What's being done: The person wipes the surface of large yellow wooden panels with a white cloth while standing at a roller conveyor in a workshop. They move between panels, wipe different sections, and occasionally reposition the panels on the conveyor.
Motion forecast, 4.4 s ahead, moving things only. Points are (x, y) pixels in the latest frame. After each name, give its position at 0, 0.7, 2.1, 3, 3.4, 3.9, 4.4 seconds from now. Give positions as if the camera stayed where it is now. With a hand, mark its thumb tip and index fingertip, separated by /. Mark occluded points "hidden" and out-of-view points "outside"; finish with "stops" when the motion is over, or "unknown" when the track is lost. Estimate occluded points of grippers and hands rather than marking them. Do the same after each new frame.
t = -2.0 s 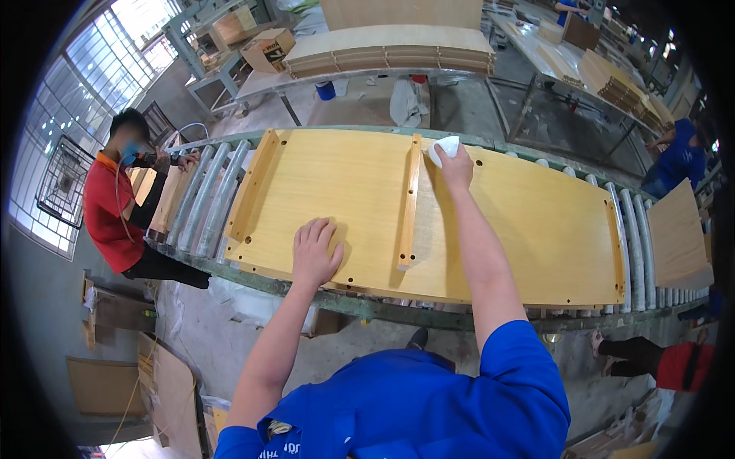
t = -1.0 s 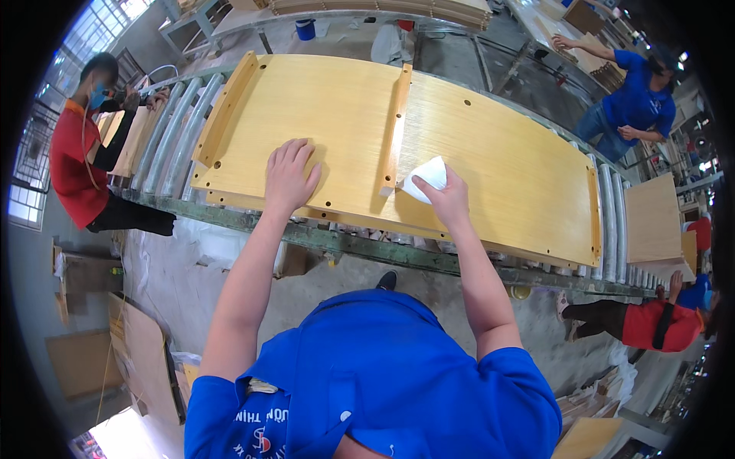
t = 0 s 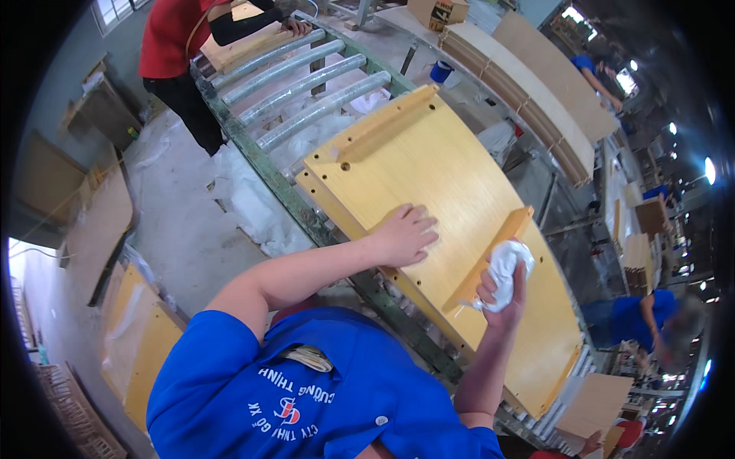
white cloth-like glue bag: (505, 273) (364, 119) (435, 74) (398, 94) (387, 99) (338, 130) (328, 140)
left hand: (426, 252)/(433, 233) (427, 253)/(435, 242) (425, 263)/(433, 254) (425, 260)/(431, 251) (427, 260)/(432, 251) (427, 256)/(432, 249) (425, 269)/(427, 265)
right hand: (525, 263)/(509, 242) (355, 121)/(363, 111) (429, 76)/(443, 72) (388, 96)/(405, 88) (376, 102)/(393, 94) (328, 137)/(347, 127) (322, 151)/(338, 137)

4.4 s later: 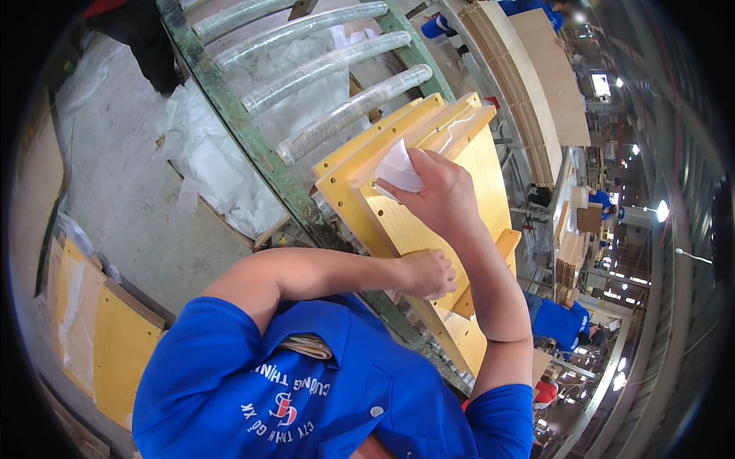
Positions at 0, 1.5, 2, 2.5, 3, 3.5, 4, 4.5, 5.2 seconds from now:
white cloth-like glue bag: (397, 170) (456, 298) (451, 317) (459, 338) (462, 355) (464, 362) (469, 375) (470, 378) (473, 385)
yellow wooden panel with three cross rails: (465, 270) (486, 275) (477, 275) (476, 275) (471, 273) (467, 268) (460, 253) (463, 251) (473, 266)
left hand: (442, 295)/(442, 289) (379, 307)/(384, 304) (388, 296)/(398, 291) (403, 293)/(405, 281) (395, 282)/(399, 270) (396, 281)/(400, 269) (380, 267)/(387, 251) (381, 265)/(387, 244) (398, 271)/(398, 249)
right hand: (387, 184)/(411, 171) (448, 294)/(457, 292) (447, 314)/(452, 312) (460, 335)/(463, 334) (464, 351)/(466, 351) (467, 359)/(467, 360) (473, 372)/(472, 374) (475, 375)/(473, 377) (479, 383)/(476, 387)

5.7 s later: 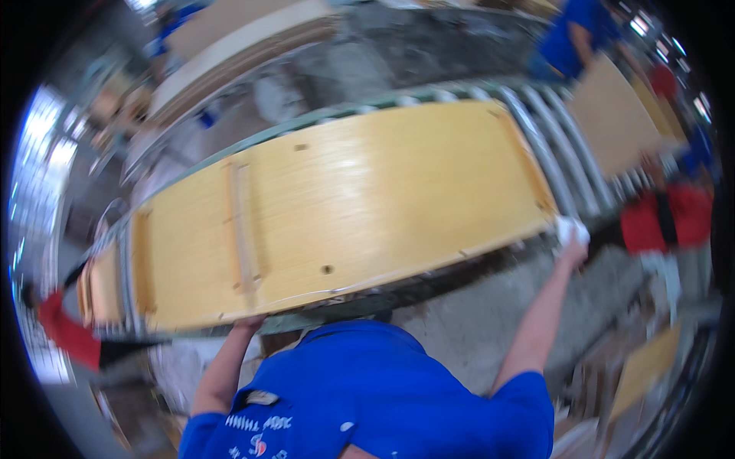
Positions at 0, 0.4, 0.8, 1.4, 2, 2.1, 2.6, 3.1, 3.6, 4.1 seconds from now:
white cloth-like glue bag: (572, 232) (532, 286) (528, 314) (543, 391) outside (556, 455) (595, 441) (624, 414) (662, 367) (647, 383)
yellow wooden panel with three cross rails: (258, 227) (249, 239) (265, 236) (267, 249) (338, 252) (338, 252) (338, 252) (338, 252) hidden hidden
left hand: (271, 301)/(266, 288) (286, 299)/(282, 287) (314, 295)/(314, 283) (313, 280)/(304, 263) (403, 376)/(401, 366) (452, 353)/(443, 349) (561, 325)/(556, 320) (590, 299)/(589, 299) (615, 279)/(611, 276) (649, 299)/(647, 296)
right hand: (567, 226)/(571, 234) (545, 283)/(538, 268) (542, 309)/(540, 287) (545, 416)/(546, 398) outside/(559, 454) (560, 457)/(568, 448) (594, 451)/(604, 436) (626, 422)/(631, 410) (664, 374)/(667, 363) (647, 390)/(649, 385)

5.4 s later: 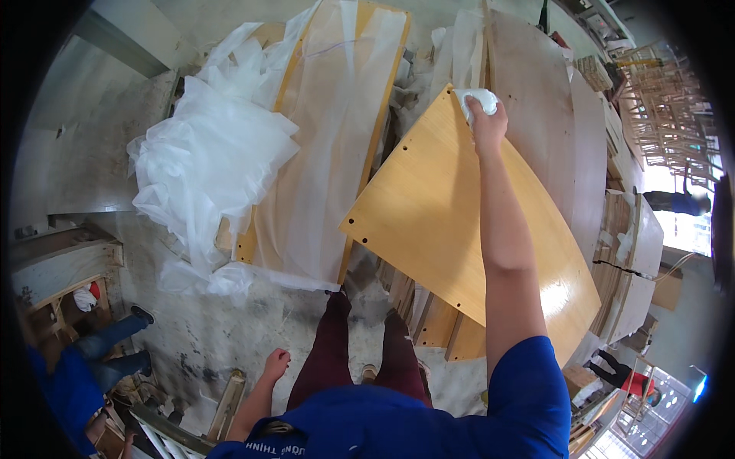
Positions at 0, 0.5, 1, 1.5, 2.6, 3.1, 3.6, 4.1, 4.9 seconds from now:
white cloth-like glue bag: (477, 102) (475, 98) (461, 115) (436, 150) (381, 222) (380, 227) (389, 242) (434, 281) (467, 314)
left hand: (290, 349)/(290, 350) (282, 333)/(284, 336) (284, 334)/(285, 336) (287, 330)/(289, 331) (289, 330)/(290, 332) (287, 331)/(289, 332) (285, 326)/(285, 327) (278, 315)/(277, 316) (296, 306)/(292, 306)
right hand: (468, 95)/(482, 96) (464, 95)/(481, 94) (450, 112)/(467, 113) (426, 150)/(443, 150) (372, 225)/(388, 219) (371, 234)/(387, 227) (379, 248)/(395, 239) (425, 284)/(438, 279) (463, 313)/(472, 312)

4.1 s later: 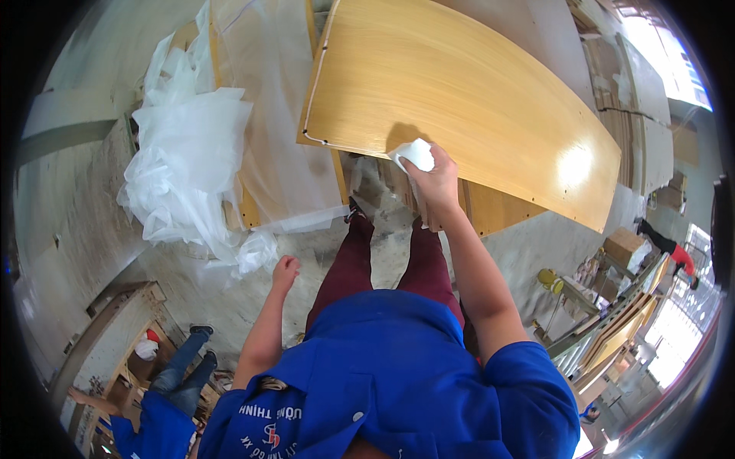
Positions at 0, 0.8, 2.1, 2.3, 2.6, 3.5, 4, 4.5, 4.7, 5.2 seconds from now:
white cloth-like glue bag: (413, 155) (470, 180) (542, 214) (552, 221) (570, 229) (587, 236) (599, 241) (603, 242) (604, 238) (611, 221)
left hand: (297, 258)/(298, 258) (307, 240)/(305, 242) (463, 199)/(461, 196) (500, 160)/(500, 154) (512, 134)/(517, 117) stops
right hand: (404, 160)/(418, 151) (463, 180)/(475, 178) (540, 210)/(544, 210) (551, 216)/(554, 218) (569, 225)/(570, 228) (587, 232)/(588, 235) (600, 237)/(600, 241) (603, 236)/(603, 241) (604, 233)/(604, 238) (612, 218)/(612, 222)

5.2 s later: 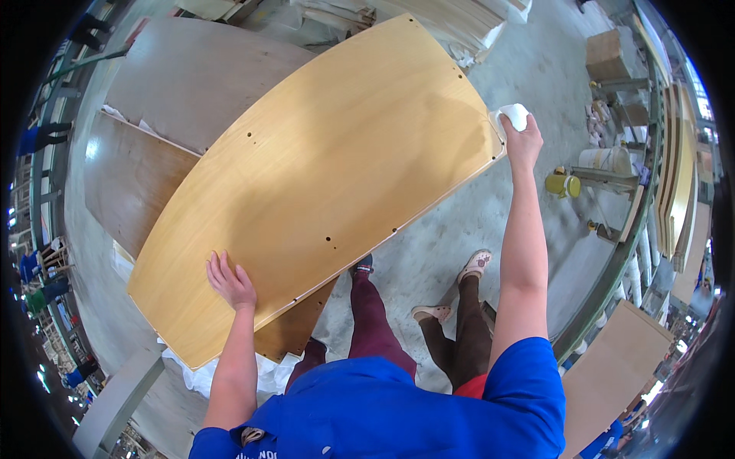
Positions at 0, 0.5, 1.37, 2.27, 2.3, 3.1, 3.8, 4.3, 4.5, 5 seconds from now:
white cloth-like glue bag: (511, 116) (486, 73) (437, 14) (285, 101) (283, 102) (278, 128) (346, 219) (358, 226) (366, 231) (311, 342)
left hand: (236, 266)/(222, 251) (238, 268)/(223, 252) (239, 269)/(225, 254) (248, 267)/(232, 251) (248, 266)/(232, 250) (248, 262)/(233, 248) (245, 256)/(230, 244) (246, 252)/(230, 240) (246, 256)/(229, 244) (296, 383)/(297, 379)
right hand: (504, 114)/(516, 112) (476, 74)/(491, 73) (427, 17)/(446, 10) (278, 104)/(286, 93) (274, 109)/(282, 97) (273, 139)/(283, 122) (338, 228)/(349, 211) (350, 235)/(361, 218) (358, 239)/(369, 219) (300, 318)/(278, 336)

